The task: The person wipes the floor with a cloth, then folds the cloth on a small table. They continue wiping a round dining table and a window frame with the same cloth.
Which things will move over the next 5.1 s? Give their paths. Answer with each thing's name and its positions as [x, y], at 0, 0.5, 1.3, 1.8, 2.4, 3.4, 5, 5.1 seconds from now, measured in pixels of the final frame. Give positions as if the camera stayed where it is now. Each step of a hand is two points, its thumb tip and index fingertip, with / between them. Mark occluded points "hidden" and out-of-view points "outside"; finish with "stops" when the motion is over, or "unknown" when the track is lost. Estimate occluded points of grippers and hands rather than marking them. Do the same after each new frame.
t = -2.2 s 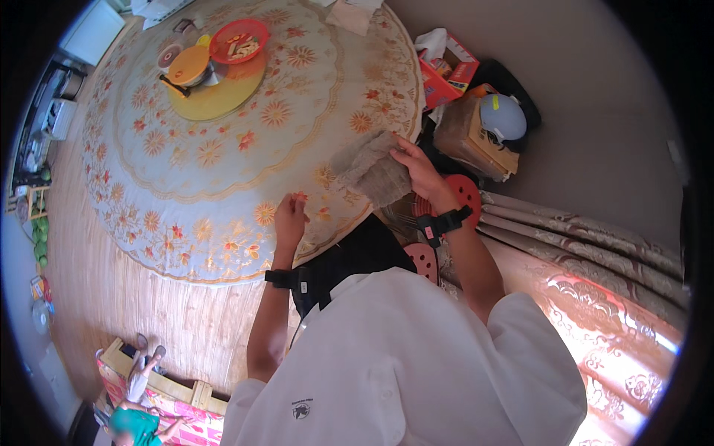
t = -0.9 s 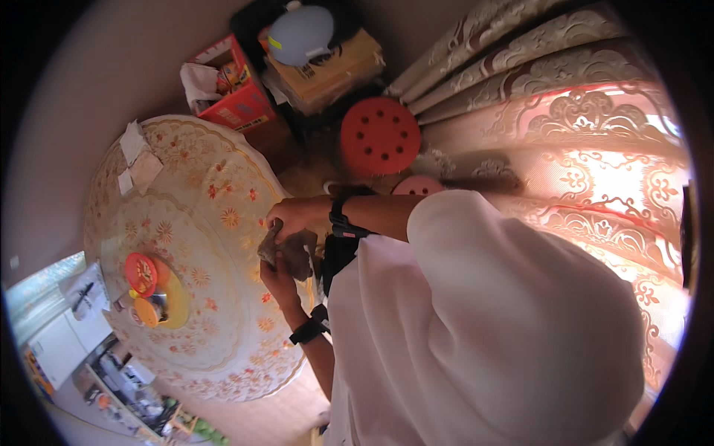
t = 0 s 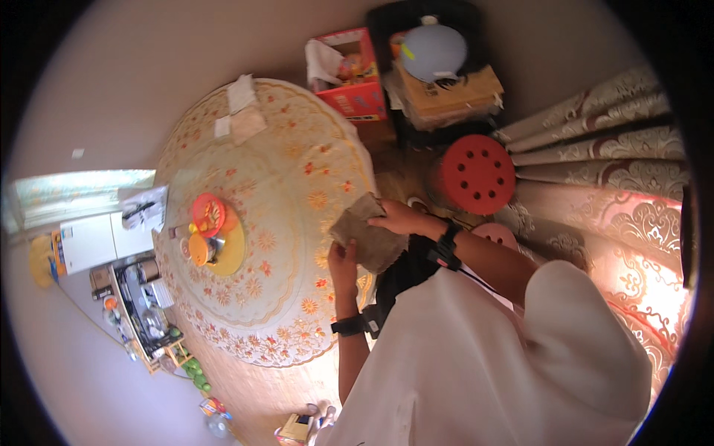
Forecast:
gray-brown cleaning cloth: [368, 233] [353, 227] [356, 122] [292, 87] [302, 77] [373, 137] [411, 207] [393, 223]
left hand: [351, 240]/[348, 233] [367, 256]/[355, 234] [364, 206]/[360, 201] [369, 187]/[347, 176] [366, 184]/[346, 173] [379, 203]/[370, 193] [392, 265]/[386, 258] [363, 283]/[347, 270]
right hand: [366, 224]/[365, 209] [348, 241]/[353, 219] [353, 117]/[355, 97] [281, 81]/[274, 81] [295, 76]/[285, 77] [376, 134]/[358, 129] [413, 202]/[397, 188] [391, 217]/[381, 201]

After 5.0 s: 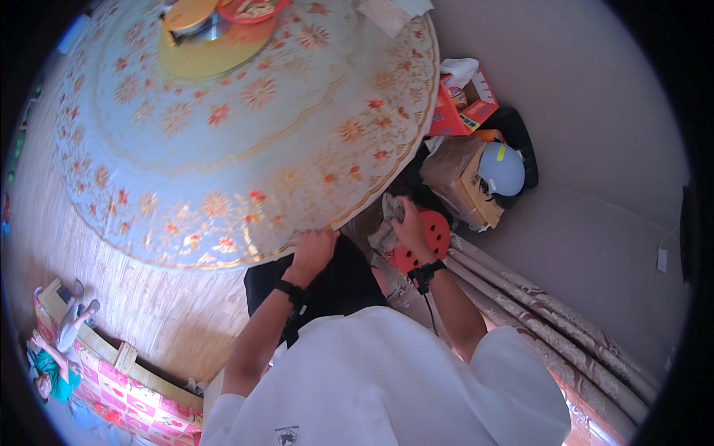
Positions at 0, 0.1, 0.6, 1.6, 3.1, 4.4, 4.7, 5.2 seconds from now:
gray-brown cleaning cloth: [388, 221] [369, 216] [321, 217] [267, 205] [237, 198] stops
glass turntable with yellow center: [218, 36] [218, 36] [218, 36] [218, 36] [231, 41] [226, 47] [227, 46] [230, 42]
left hand: [331, 245]/[329, 233] [289, 233]/[288, 208] [239, 225]/[236, 222] [246, 201]/[249, 192] [210, 188]/[219, 184] stops
right hand: [394, 219]/[397, 198] [374, 211]/[380, 192] [330, 206]/[342, 190] [287, 193]/[291, 187] [319, 147]/[319, 149] [308, 151]/[305, 154] [321, 148]/[318, 154] [331, 140]/[326, 144]

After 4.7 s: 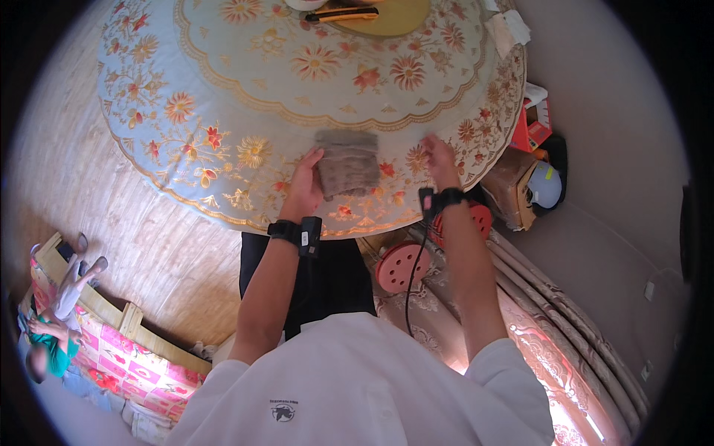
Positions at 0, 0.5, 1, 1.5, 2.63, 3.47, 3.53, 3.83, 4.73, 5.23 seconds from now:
gray-brown cleaning cloth: [347, 163] [348, 163] [348, 166] [345, 164] [349, 164] [347, 173] [344, 172] [346, 202] [398, 327] [408, 329]
glass turntable with yellow center: [368, 8] [368, 4] outside outside outside outside stops
left hand: [321, 149]/[327, 144] [320, 147]/[326, 143] [321, 149]/[327, 143] [320, 149]/[326, 143] [324, 150]/[330, 145] [330, 150]/[334, 142] [328, 153]/[332, 146] [334, 196]/[339, 178] [385, 324]/[415, 312] [391, 337]/[408, 333]
right hand: [430, 136]/[425, 141] [438, 131]/[433, 133] [398, 146]/[394, 148] [419, 141]/[415, 141] [434, 134]/[429, 133] [360, 164]/[374, 161] [359, 164]/[374, 160] [365, 202]/[376, 189] [397, 333]/[406, 320] [409, 330]/[412, 317]

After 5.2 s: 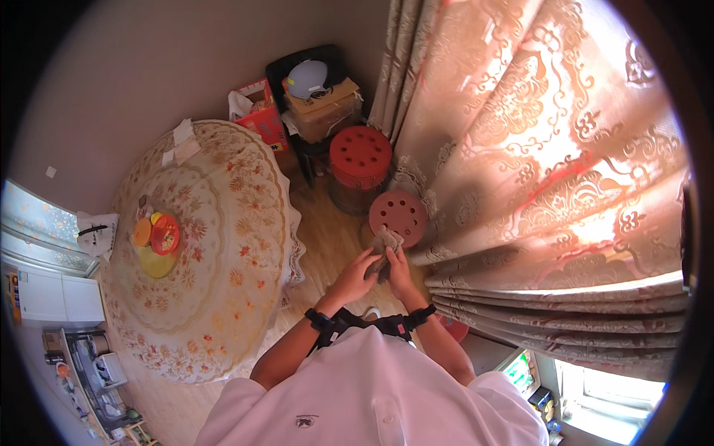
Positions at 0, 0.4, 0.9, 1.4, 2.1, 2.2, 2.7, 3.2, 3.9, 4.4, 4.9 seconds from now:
gray-brown cleaning cloth: [384, 250] [356, 232] [348, 185] [344, 144] [309, 51] [294, 53] [264, 69] [272, 68] [269, 79] [270, 74] [282, 63]
left hand: [374, 274]/[377, 253] [341, 240]/[341, 230] [340, 188]/[335, 180] [338, 147]/[332, 141] [276, 88]/[270, 83] [272, 90]/[267, 86] [276, 89]/[269, 84] [277, 89]/[271, 86] [268, 84]/[261, 82] [271, 81]/[264, 77] [286, 70]/[281, 60]
right hand: [388, 248]/[385, 239] [367, 221]/[361, 217] [357, 176]/[352, 174] [349, 137]/[348, 137] [310, 51]/[308, 44] [298, 53]/[293, 47] [270, 67]/[262, 66] [276, 65]/[272, 67] [275, 78]/[266, 79] [271, 79]/[269, 79] [289, 68]/[286, 64]

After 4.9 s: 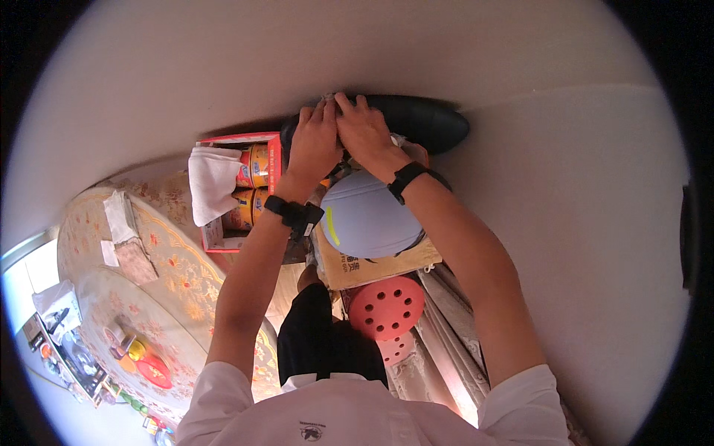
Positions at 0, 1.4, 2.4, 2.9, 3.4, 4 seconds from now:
gray-brown cleaning cloth: [331, 101] [453, 140] [436, 261] [375, 343] [382, 343] [416, 358]
left hand: [335, 137]/[333, 101] [404, 129]/[424, 110] [432, 287]/[427, 261] [380, 350]/[370, 323] [358, 341]/[348, 320] [419, 358]/[426, 325]
right hand: [344, 128]/[339, 109] [450, 147]/[464, 132] [428, 275]/[450, 256] [385, 345]/[391, 325] [390, 347]/[397, 331] [463, 377]/[472, 365]

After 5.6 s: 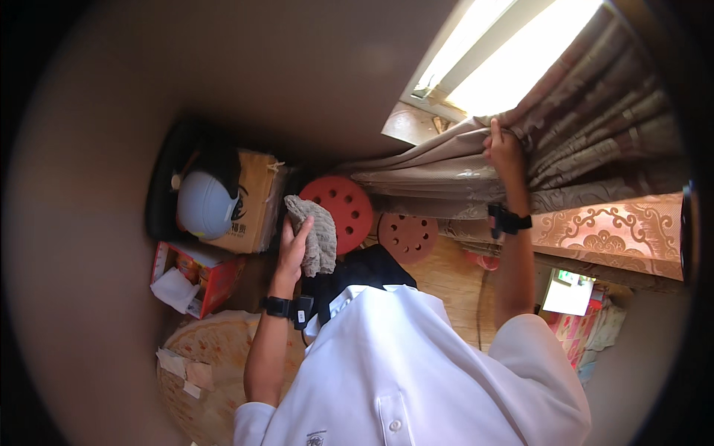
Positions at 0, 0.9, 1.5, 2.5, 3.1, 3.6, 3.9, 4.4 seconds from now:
gray-brown cleaning cloth: [314, 233] [444, 113] [542, 41] hidden hidden hidden hidden hidden
brown patterned curtain: [530, 151] [561, 136] [605, 62] hidden hidden hidden hidden [667, 133]
left hand: [309, 217]/[304, 204] [444, 110]/[433, 86] [539, 35]/outside unknown
right hand: [491, 121]/[485, 142] [516, 128]/[503, 116] [586, 63]/[572, 40] unknown

